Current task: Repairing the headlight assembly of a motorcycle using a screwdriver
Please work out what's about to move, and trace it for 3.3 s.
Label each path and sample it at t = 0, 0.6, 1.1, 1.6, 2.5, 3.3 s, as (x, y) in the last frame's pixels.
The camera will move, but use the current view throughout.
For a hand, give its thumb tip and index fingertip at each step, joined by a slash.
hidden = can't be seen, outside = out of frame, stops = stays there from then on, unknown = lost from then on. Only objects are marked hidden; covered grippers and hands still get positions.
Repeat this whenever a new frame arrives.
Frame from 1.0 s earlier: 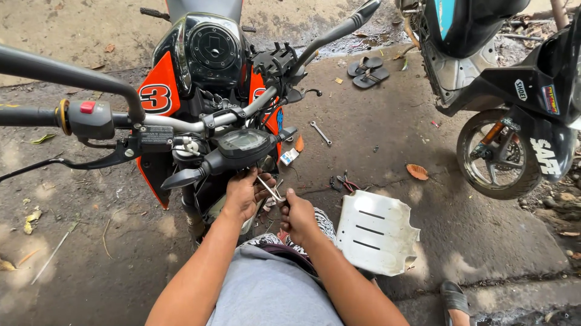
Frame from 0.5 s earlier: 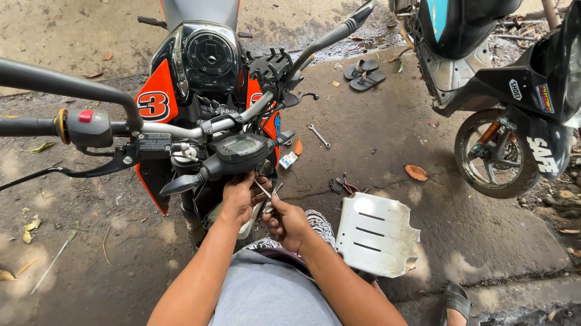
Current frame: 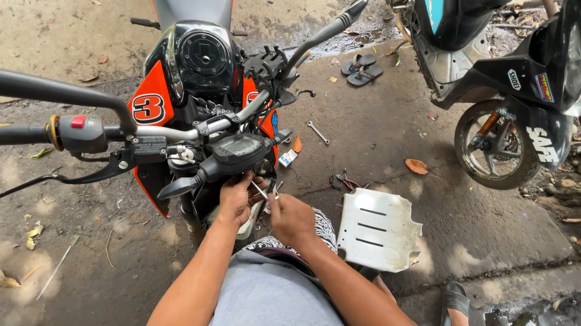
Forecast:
right hand: (268, 197)/(275, 209) (274, 202)/(289, 192) (275, 195)/(267, 213) (264, 211)/(279, 207) (271, 201)/(281, 211) (265, 213)/(281, 210)

